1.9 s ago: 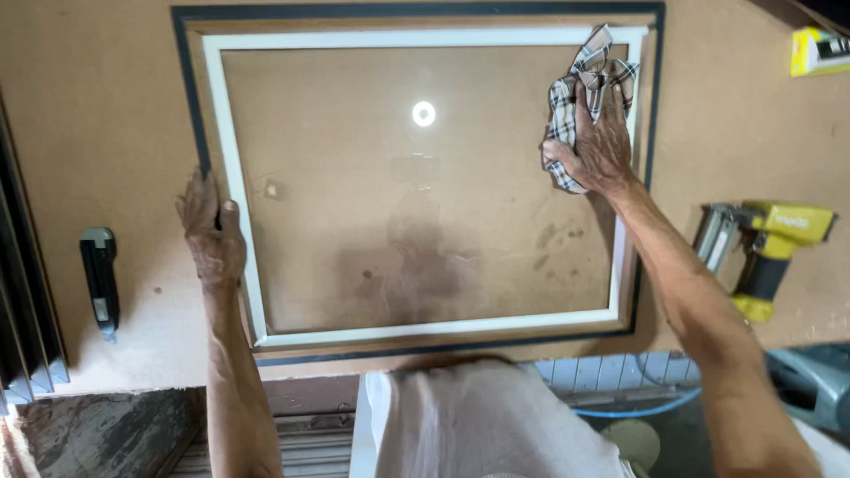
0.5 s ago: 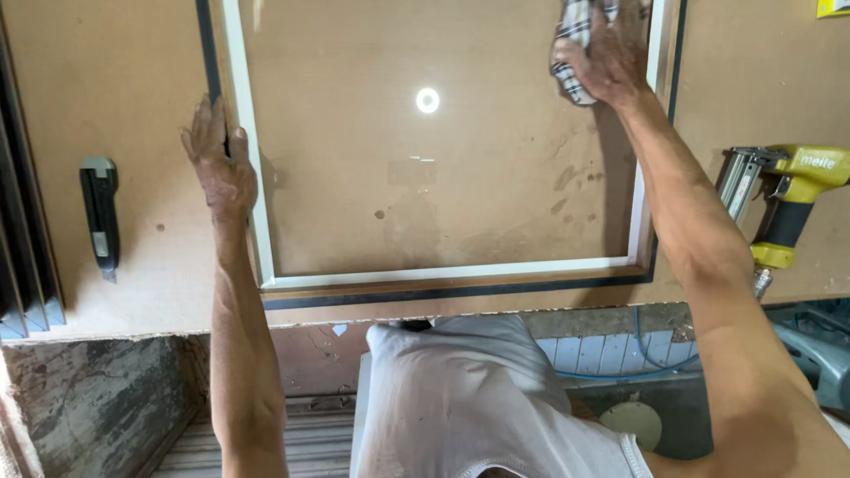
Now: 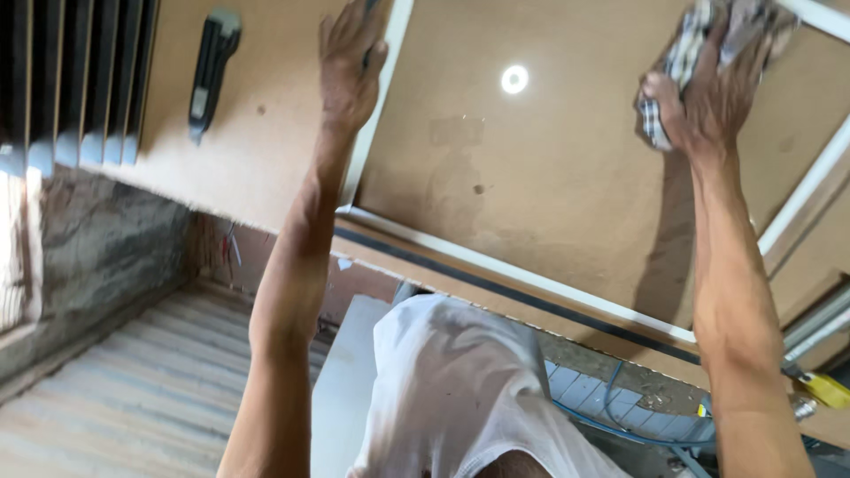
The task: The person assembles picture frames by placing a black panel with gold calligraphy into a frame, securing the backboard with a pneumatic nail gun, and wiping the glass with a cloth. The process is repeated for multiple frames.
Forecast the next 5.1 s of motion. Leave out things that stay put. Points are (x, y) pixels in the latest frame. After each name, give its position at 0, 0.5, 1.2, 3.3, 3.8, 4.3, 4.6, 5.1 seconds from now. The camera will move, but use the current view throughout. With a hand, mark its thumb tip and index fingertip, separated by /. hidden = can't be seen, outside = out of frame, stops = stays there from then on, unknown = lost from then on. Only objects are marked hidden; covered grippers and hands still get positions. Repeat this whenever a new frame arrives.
plaid cloth: (701, 66) (395, 150) (730, 140) outside stops
right hand: (646, 90)/(715, 31) (360, 200)/(379, 159) (650, 167)/(726, 110) outside outside outside outside/(811, 477) outside

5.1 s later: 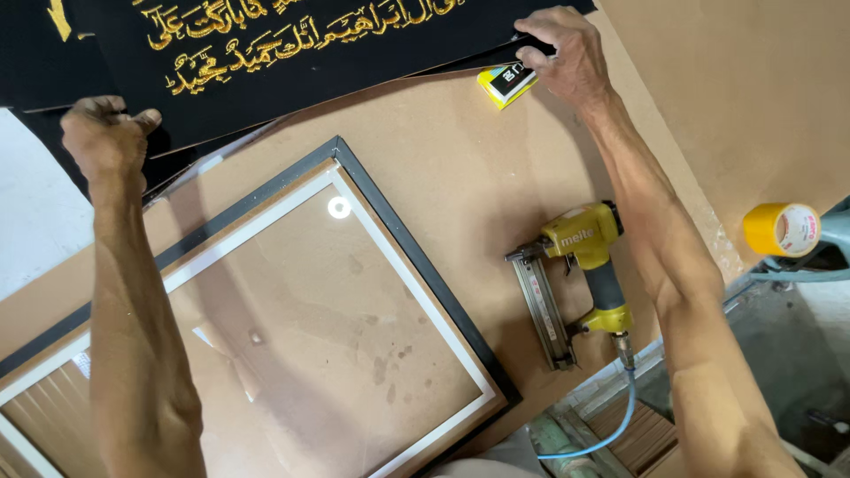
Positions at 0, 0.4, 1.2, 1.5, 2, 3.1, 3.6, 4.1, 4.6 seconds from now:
black gold-calligraphy panel with brown back: (332, 40) (323, 65) (346, 40) (329, 23) (253, 99) (32, 209) (212, 348) (277, 232) (239, 301)
left hand: (156, 111)/(125, 98) (156, 115)/(129, 103) (149, 93)/(138, 108) (123, 133)/(115, 147) (63, 206)/(66, 227) outside outside unknown
right hand: (530, 56)/(526, 31) (539, 37)/(532, 40) (696, 160)/(722, 152) (627, 7)/outside (564, 65)/(559, 52) outside (462, 198)/(447, 172) (475, 183)/(470, 170) (471, 202)/(472, 191)

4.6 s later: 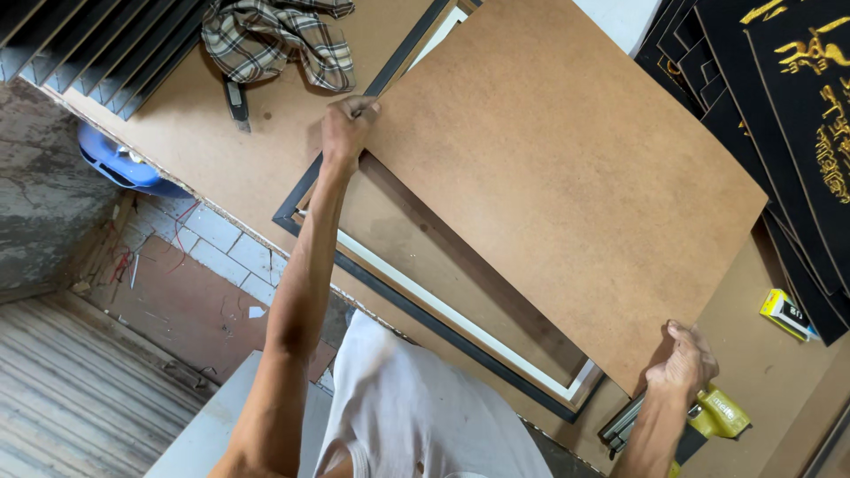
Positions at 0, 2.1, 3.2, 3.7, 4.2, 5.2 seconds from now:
black gold-calligraphy panel with brown back: (564, 186) (443, 284) (459, 253) (490, 201) (505, 210) (506, 214)
right hand: (672, 328)/(681, 325) (611, 359)/(631, 346) (605, 362)/(624, 353) (607, 337)/(632, 328) (656, 225)/(690, 213) unknown

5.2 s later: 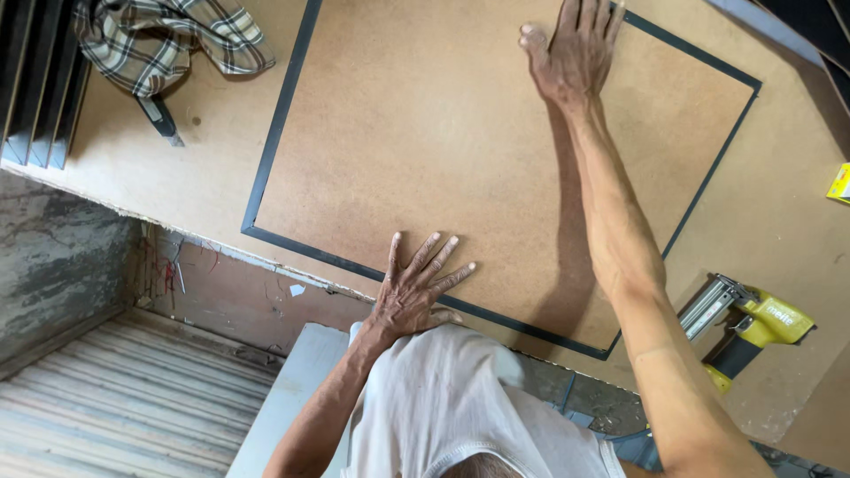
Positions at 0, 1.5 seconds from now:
left hand: (459, 315)/(472, 266) (638, 225)/(652, 225)

